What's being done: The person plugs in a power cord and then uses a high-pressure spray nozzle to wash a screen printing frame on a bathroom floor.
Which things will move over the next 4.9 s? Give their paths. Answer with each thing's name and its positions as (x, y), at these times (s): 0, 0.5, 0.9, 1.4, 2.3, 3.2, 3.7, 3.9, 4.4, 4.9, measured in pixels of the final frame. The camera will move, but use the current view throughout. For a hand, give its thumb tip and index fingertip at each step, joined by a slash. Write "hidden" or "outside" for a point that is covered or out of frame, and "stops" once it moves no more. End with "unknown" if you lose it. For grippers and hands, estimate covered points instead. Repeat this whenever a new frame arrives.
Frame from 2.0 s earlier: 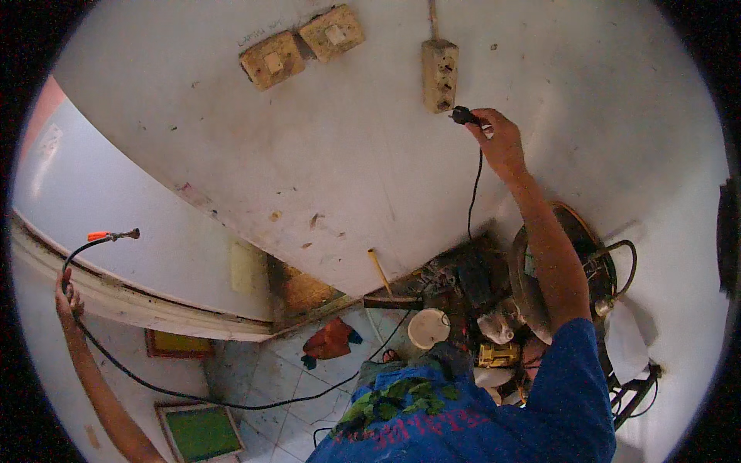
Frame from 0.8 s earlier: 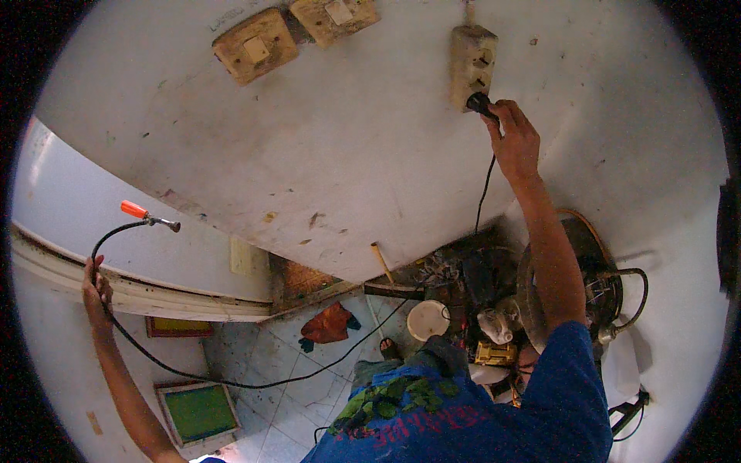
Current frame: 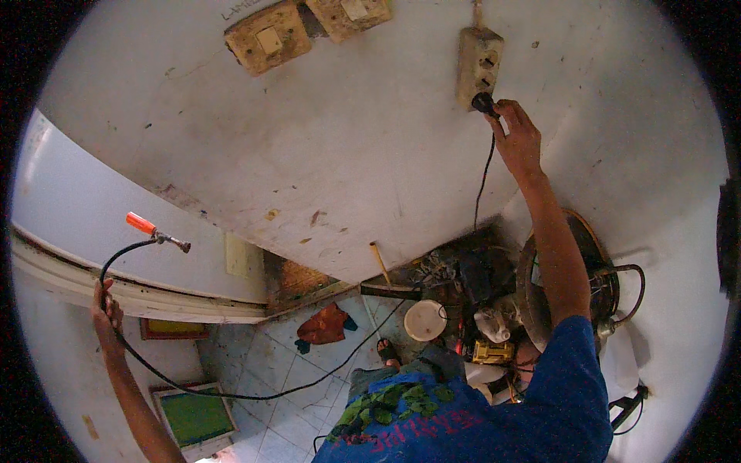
black power plug with cord: (484, 104) (482, 102) (484, 101) (475, 99) (500, 101) (500, 101) hidden hidden hidden hidden
orange-handled spray nozzle with black hose: (155, 233) (153, 234) (155, 242) (154, 239) (178, 185) (198, 293) (185, 265) (182, 262) (185, 260) (198, 253)
left hand: (95, 285)/(105, 281) (95, 289)/(105, 284) (95, 294)/(108, 291) (97, 293)/(110, 289) (143, 241)/(155, 235) (202, 270)/(219, 275) (188, 236)/(192, 244) (199, 237)/(205, 245) (210, 235)/(216, 244) (211, 233)/(217, 242)
right hand: (491, 114)/(499, 108) (487, 112)/(494, 108) (486, 111)/(495, 107) (483, 112)/(488, 104) (420, 195)/(422, 187) (206, 300)/(208, 281) (475, 299)/(478, 300) (492, 293)/(497, 295) (484, 294)/(492, 296) (440, 293)/(452, 290)

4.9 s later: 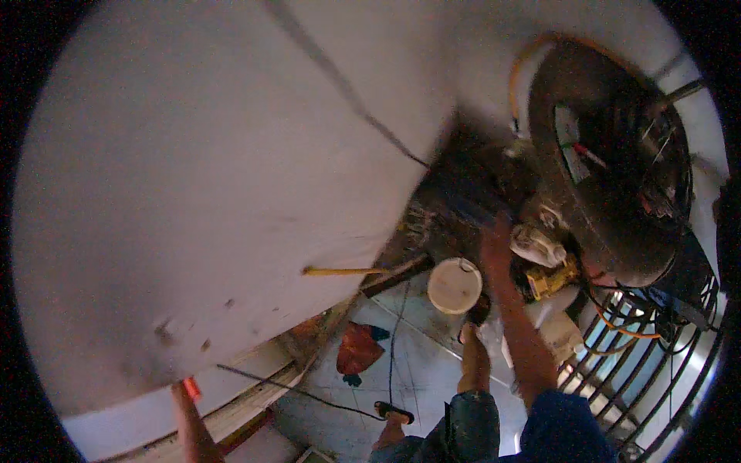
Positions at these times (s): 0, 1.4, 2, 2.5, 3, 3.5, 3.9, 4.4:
orange-handled spray nozzle with black hose: (190, 384) (240, 352) (206, 320) (201, 288) (199, 268) (228, 267) (230, 255) (228, 259)
left hand: (187, 355)/(198, 360) (234, 326)/(241, 334) (208, 295)/(212, 301) (201, 264)/(213, 269) (191, 256)/(205, 261) (233, 353)/(240, 357) (252, 371)/(260, 377) (251, 367)/(259, 372)
right hand: (485, 238)/(495, 223) (235, 377)/(244, 363) (190, 336)/(203, 329) (189, 301)/(182, 276) (191, 263)/(198, 253) (223, 267)/(226, 263) (224, 255)/(229, 251) (223, 259)/(227, 254)

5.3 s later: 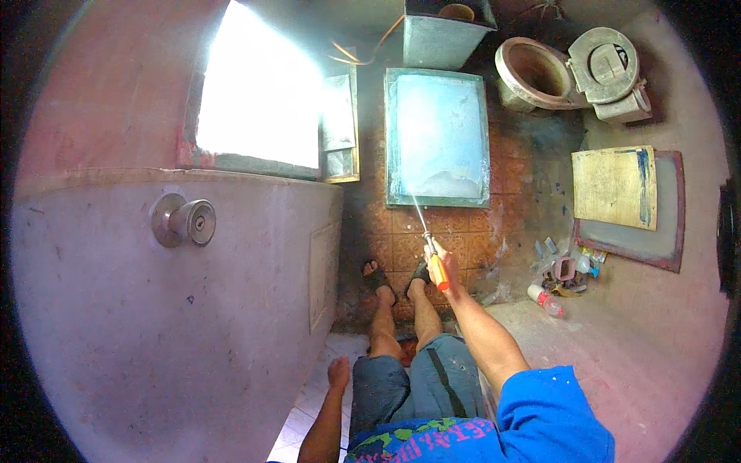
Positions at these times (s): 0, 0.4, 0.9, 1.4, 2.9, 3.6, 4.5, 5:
orange-handled spray nozzle with black hose: (434, 257) (423, 247) (423, 239) (424, 231) (432, 206) (431, 198) (434, 186) (434, 185)
left hand: (346, 356)/(346, 362) (344, 356)/(349, 362) (346, 356)/(350, 361) (349, 357)/(353, 362) (357, 351)/(359, 353) (357, 348)/(358, 353) stops
right hand: (428, 248)/(425, 246) (418, 238)/(416, 239) (417, 236)/(418, 226) (417, 220)/(416, 221) (422, 197)/(429, 182) (421, 187)/(429, 175) (424, 174)/(433, 165) (426, 173)/(435, 163)

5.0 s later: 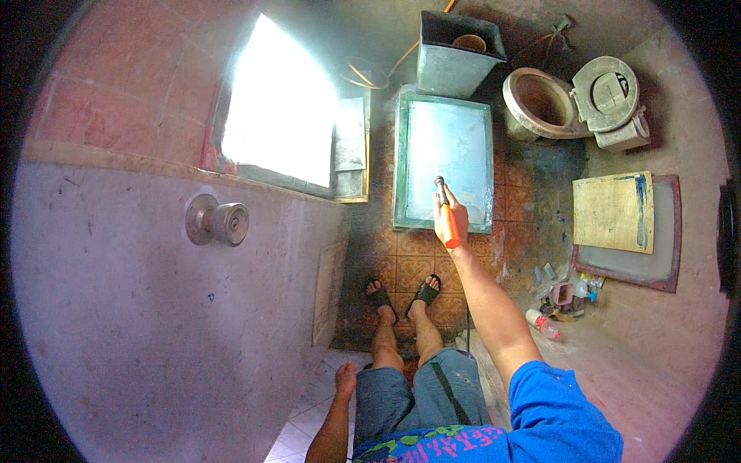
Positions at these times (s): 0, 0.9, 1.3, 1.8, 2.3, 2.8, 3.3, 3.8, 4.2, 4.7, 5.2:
orange-handled spray nozzle with black hose: (446, 207) (447, 207) (447, 205) (445, 205) (447, 207) (462, 207) (463, 207) (476, 210) (505, 198) (516, 159) (509, 166)
left hand: (352, 363)/(354, 365) (349, 361)/(355, 366) (349, 361)/(355, 365) (351, 362)/(355, 367) (350, 361)/(353, 365) (348, 360)/(351, 364) (346, 353)/(348, 356) (342, 344)/(347, 350) (339, 342)/(344, 347) (339, 347)/(344, 352) (344, 351)/(349, 356)
right hand: (438, 196)/(447, 186) (437, 195)/(446, 185) (435, 193)/(444, 185) (436, 192)/(445, 184) (438, 194)/(447, 187) (452, 192)/(461, 185) (456, 194)/(464, 189) (468, 196)/(475, 189) (494, 183)/(497, 189) (503, 150)/(505, 153) (495, 156)/(496, 159)

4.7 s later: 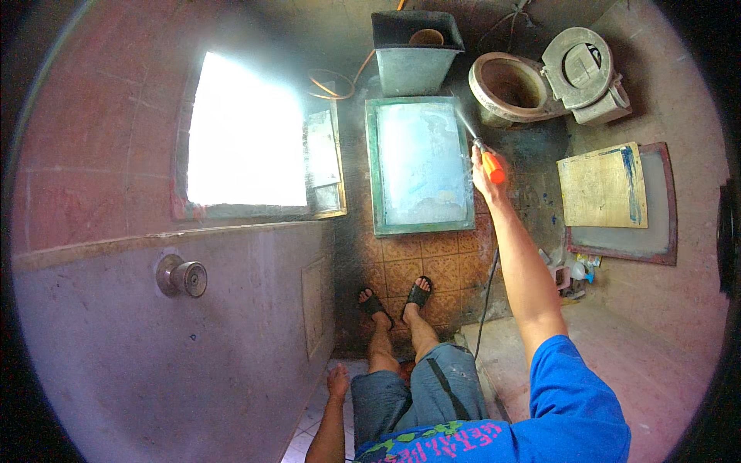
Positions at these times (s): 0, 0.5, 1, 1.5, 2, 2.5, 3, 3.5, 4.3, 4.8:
orange-handled spray nozzle with black hose: (487, 157) (481, 166) (470, 171) (493, 169) (487, 182) (487, 183) (484, 176) (462, 181) (445, 204) (437, 200)
right hand: (472, 150)/(475, 153) (465, 158)/(467, 160) (459, 160)/(461, 164) (473, 159)/(474, 164) (475, 172)/(477, 177) (475, 175)/(478, 178) (470, 165)/(470, 168) (450, 172)/(450, 170) (432, 194)/(438, 186) (425, 190)/(431, 182)

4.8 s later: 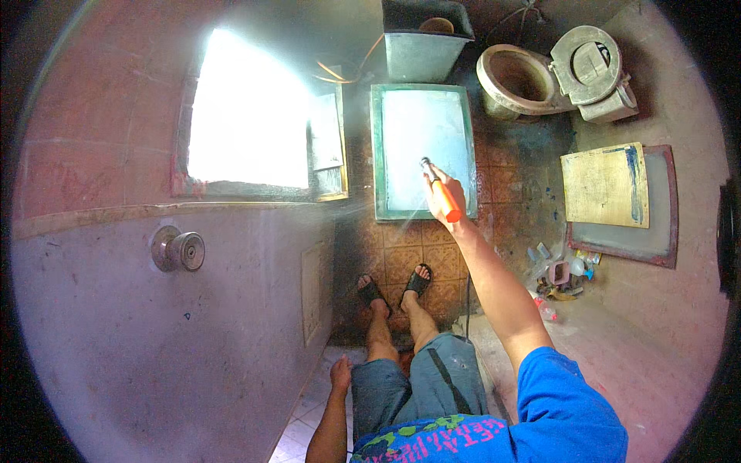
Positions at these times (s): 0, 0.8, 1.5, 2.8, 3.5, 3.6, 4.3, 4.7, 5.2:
orange-handled spray nozzle with black hose: (438, 184) (415, 223) (404, 241) (425, 248) (429, 237) (429, 237) (428, 232) (428, 236) (440, 242)
left hand: (345, 356)/(349, 361) (347, 355)/(352, 360) (345, 357)/(351, 359) (349, 353)/(349, 353) (336, 344)/(341, 343) (335, 343)/(341, 343) (334, 340)/(341, 342) stops
right hand: (426, 173)/(432, 167) (402, 215)/(404, 209) (395, 236)/(397, 230) (414, 239)/(422, 229) (416, 227)/(426, 220) (417, 227)/(427, 219) (418, 219)/(428, 209) (419, 222)/(428, 210) (429, 230)/(439, 224)

